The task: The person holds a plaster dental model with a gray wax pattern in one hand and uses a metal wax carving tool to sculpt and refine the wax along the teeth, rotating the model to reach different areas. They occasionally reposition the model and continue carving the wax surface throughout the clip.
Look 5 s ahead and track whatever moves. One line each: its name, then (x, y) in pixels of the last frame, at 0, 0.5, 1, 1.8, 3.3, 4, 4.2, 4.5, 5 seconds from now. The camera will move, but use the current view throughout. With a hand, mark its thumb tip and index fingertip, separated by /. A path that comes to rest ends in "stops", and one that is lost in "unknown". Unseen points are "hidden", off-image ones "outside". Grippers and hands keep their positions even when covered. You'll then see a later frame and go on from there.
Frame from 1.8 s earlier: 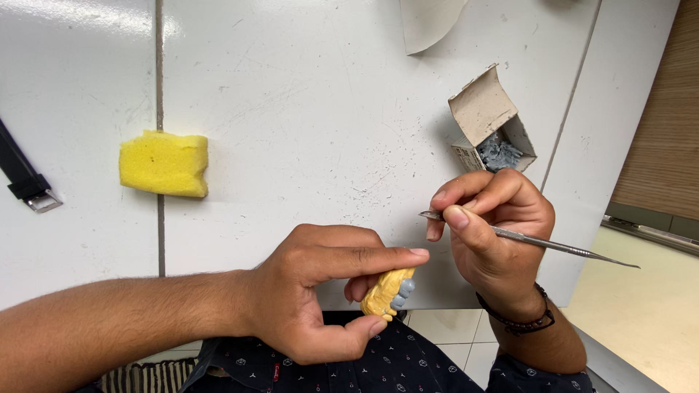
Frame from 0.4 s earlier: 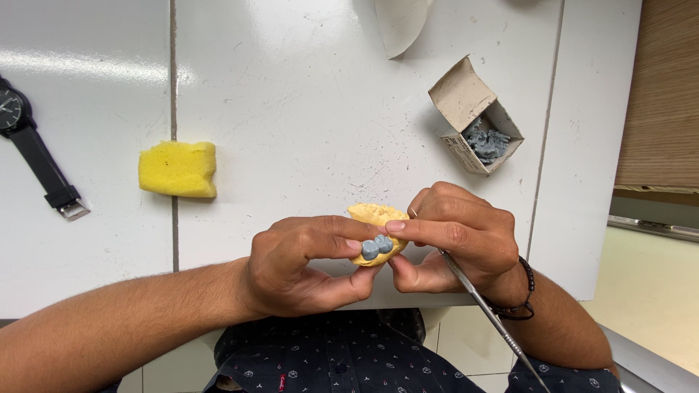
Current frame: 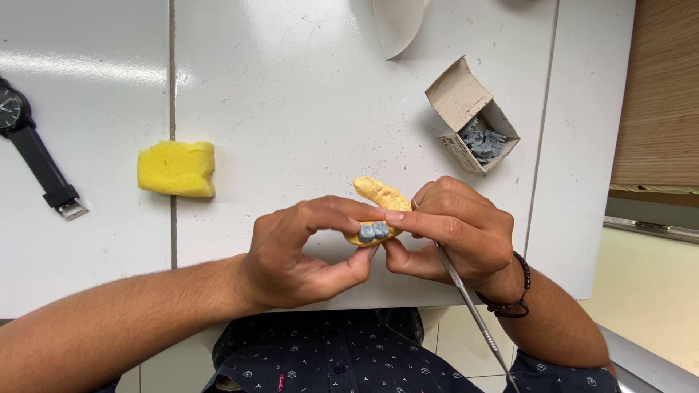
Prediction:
yellow plaster dental model with gray wax: (379, 215) (381, 175) (404, 124) (381, 141) (382, 161) (377, 155) (366, 139) (357, 115) (372, 135)
metal wax carving tool: (467, 299) (459, 262) (460, 223) (494, 220) (453, 237) (442, 234) (471, 223) (507, 216) (470, 185)
left hand: (370, 248)/(351, 223) (358, 194)/(359, 173) (362, 124)/(376, 79) (378, 158)/(394, 108) (374, 171)/(390, 148) (373, 169)/(391, 139) (367, 154)/(373, 119) (352, 131)/(368, 89) (377, 171)/(382, 94)
right hand: (383, 232)/(390, 212) (389, 188)/(395, 168) (390, 125)/(410, 109) (411, 151)/(416, 113) (400, 158)/(417, 154) (391, 162)/(412, 165) (423, 147)/(433, 148) (506, 168)/(449, 139) (410, 152)/(410, 136)

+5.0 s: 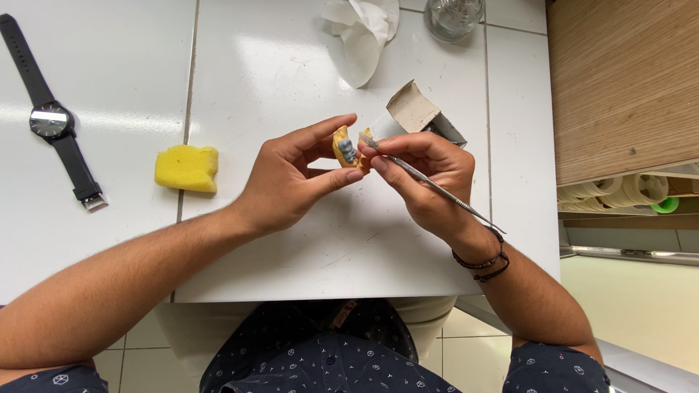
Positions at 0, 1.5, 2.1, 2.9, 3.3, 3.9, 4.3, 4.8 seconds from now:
yellow plaster dental model with gray wax: (349, 148) (349, 138) (348, 142) (362, 143) (365, 141) (332, 100) (356, 123) (376, 162)
metal wax carving tool: (435, 186) (409, 186) (435, 184) (436, 183) (438, 175) (440, 128) (480, 156) (446, 190)
small cardboard box of gray wax scraps: (424, 115) (424, 115) (424, 115) (424, 115) (424, 115) (401, 120) (424, 90) (424, 90)
left hand: (355, 178)/(356, 116) (342, 157)/(340, 120) (347, 164)/(344, 128) (340, 161)/(352, 114) (338, 157)/(350, 111) (315, 115)/(316, 78) (332, 139)/(336, 97) (349, 181)/(364, 146)
right hand: (382, 161)/(380, 148) (363, 162)/(369, 139) (397, 132)/(385, 112) (387, 140)/(394, 104) (385, 143)/(397, 115) (381, 126)/(392, 75) (417, 106)/(419, 68) (393, 161)/(405, 130)

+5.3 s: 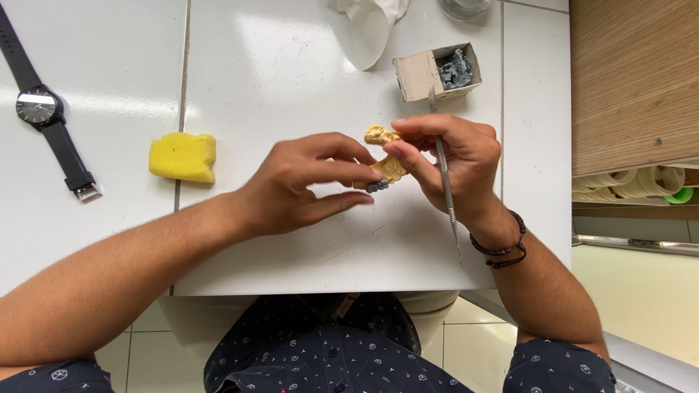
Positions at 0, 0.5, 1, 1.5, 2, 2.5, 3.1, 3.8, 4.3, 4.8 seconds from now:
yellow plaster dental model with gray wax: (384, 162) (382, 154) (384, 159) (380, 158) (375, 156) (363, 165) (338, 168) (337, 172) (334, 183) (332, 179)
metal wax carving tool: (446, 178) (444, 174) (457, 174) (452, 175) (446, 173) (431, 188) (488, 179) (441, 214) (429, 233) (424, 226)
left hand: (363, 204)/(379, 178) (359, 183)/(352, 150) (365, 192)/(373, 119) (362, 191)/(373, 118) (364, 190)/(370, 115) (373, 208)/(375, 122) (330, 128)/(371, 157) (369, 187)/(361, 183) (367, 195)/(355, 193) (364, 191)/(352, 190)
right hand: (390, 144)/(399, 123) (393, 136)/(405, 121) (401, 132)/(405, 128) (397, 135)/(401, 129) (392, 135)/(394, 132) (375, 157)/(371, 154) (443, 111)/(410, 104) (378, 193)/(386, 181) (363, 198)/(378, 199) (360, 194)/(372, 193)

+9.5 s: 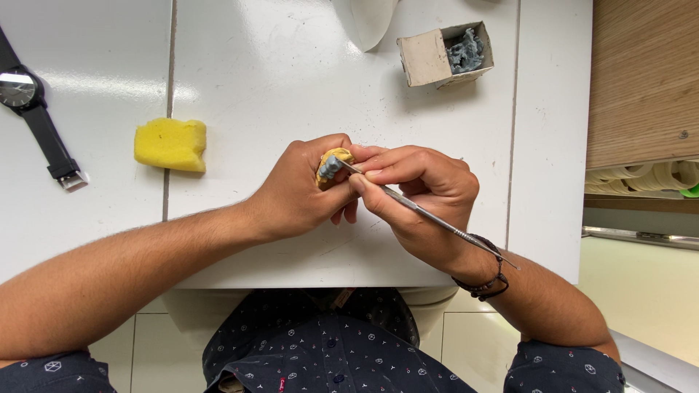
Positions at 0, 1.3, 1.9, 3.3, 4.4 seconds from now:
yellow plaster dental model with gray wax: (333, 166) (342, 152) (339, 149) (335, 151) (338, 157)
metal wax carving tool: (429, 215) (417, 192) (418, 190) (446, 182) (437, 174)
left hand: (366, 178)/(363, 177) (347, 162)/(355, 123) (347, 158)/(362, 129) (357, 150)/(348, 142) (355, 157)/(351, 147)
right hand: (361, 179)/(372, 180) (368, 154)/(389, 151) (369, 161)/(381, 150) (390, 162)/(386, 143) (379, 157)/(389, 155)

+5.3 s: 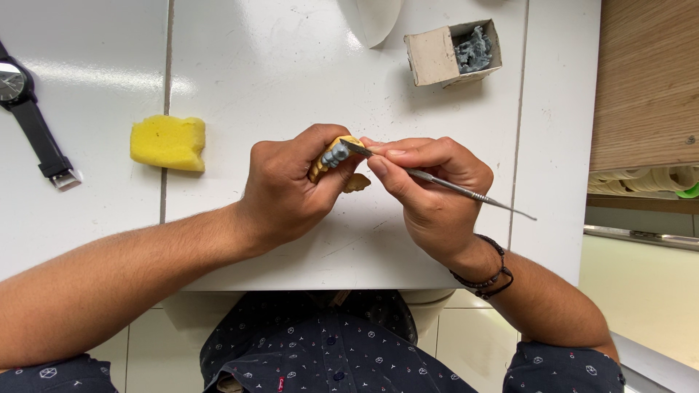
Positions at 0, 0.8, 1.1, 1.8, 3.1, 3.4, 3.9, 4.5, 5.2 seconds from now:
metal wax carving tool: (439, 181) (441, 188) (441, 194) (443, 195) (446, 224) (443, 221) (447, 215) (446, 205) (448, 201)
right hand: (381, 162)/(391, 160) (382, 168)/(393, 166) (380, 171)/(394, 168) (382, 171)/(397, 169) (381, 189)/(403, 188) (379, 188)/(399, 187) (379, 188)/(396, 180) (382, 183)/(399, 175) (383, 180)/(399, 175)

